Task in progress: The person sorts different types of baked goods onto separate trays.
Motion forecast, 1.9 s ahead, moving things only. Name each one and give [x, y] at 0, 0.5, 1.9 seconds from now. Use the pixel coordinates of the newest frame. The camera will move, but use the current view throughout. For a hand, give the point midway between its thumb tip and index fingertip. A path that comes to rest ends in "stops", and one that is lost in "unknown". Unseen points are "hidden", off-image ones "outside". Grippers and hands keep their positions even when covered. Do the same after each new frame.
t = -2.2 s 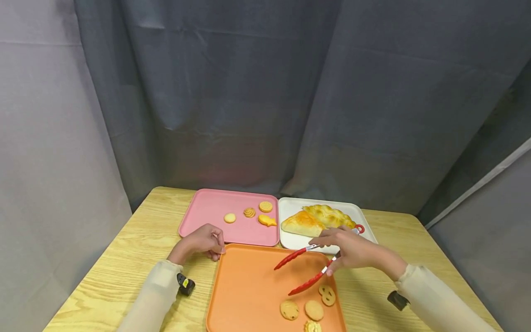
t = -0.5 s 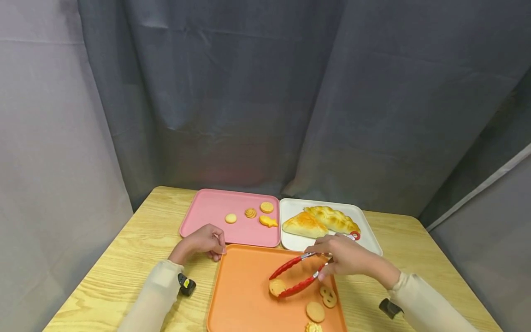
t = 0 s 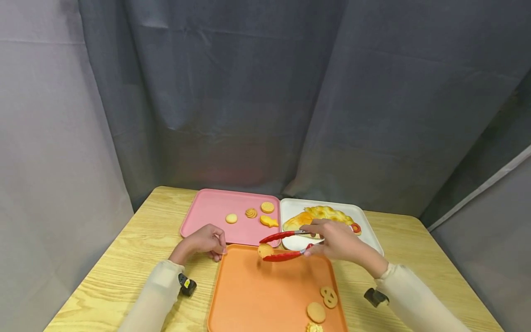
red kitchen tongs: [304, 241] [290, 224] [272, 224]
round chocolate chip cookie: [265, 251] [254, 225] [244, 227]
right hand: [307, 241] [294, 224] [278, 223]

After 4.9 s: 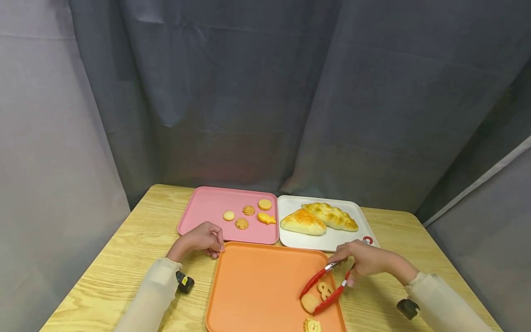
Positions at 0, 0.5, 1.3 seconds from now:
red kitchen tongs: [336, 275] [331, 270] [317, 236]
plain round biscuit: [310, 303] [303, 293] [282, 242]
right hand: [343, 273] [339, 266] [323, 234]

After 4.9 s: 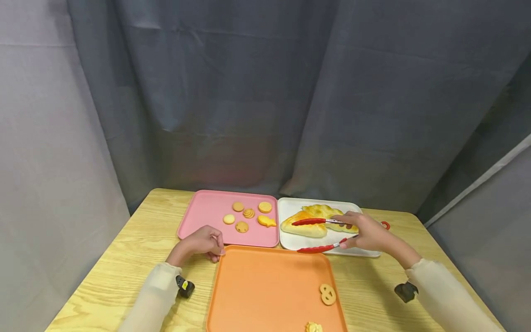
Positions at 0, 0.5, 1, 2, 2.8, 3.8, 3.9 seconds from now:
red kitchen tongs: [334, 233] [346, 251] [354, 260] [352, 262] [347, 265] [326, 243] [322, 240]
pretzel-shaped cookie: [328, 294] [328, 294] [328, 294] [320, 284] [313, 283] [289, 254] [285, 248]
right hand: [340, 231] [352, 248] [359, 258] [358, 261] [354, 261] [333, 241] [330, 238]

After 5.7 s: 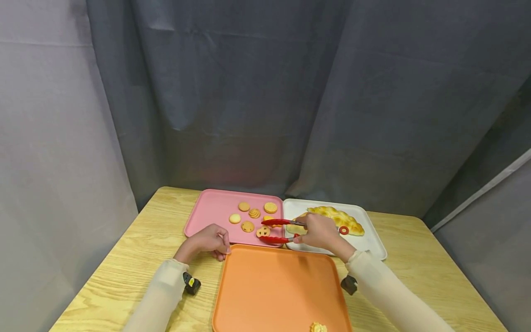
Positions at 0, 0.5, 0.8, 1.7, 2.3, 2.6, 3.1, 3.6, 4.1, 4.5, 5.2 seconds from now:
red kitchen tongs: [294, 231] [294, 231] [292, 231] [316, 241] [332, 261] [340, 269] [343, 283] [343, 290] [339, 292] [336, 290] [329, 278]
pale fluted-edge cookie: [319, 328] [319, 328] [319, 328] [319, 328] [319, 328] [319, 328] [319, 328] [319, 328] [318, 328] [312, 325] [301, 307]
right hand: [301, 230] [301, 230] [301, 230] [323, 237] [340, 256] [348, 266] [351, 279] [350, 284] [347, 286] [344, 284] [338, 274]

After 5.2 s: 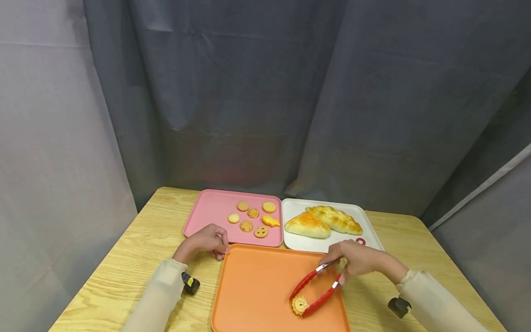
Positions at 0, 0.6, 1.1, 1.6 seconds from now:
red kitchen tongs: [327, 277] [322, 263] [316, 249] [306, 234]
pale fluted-edge cookie: [300, 305] [291, 284] [282, 265] [270, 238]
right hand: [336, 273] [331, 259] [324, 245] [314, 230]

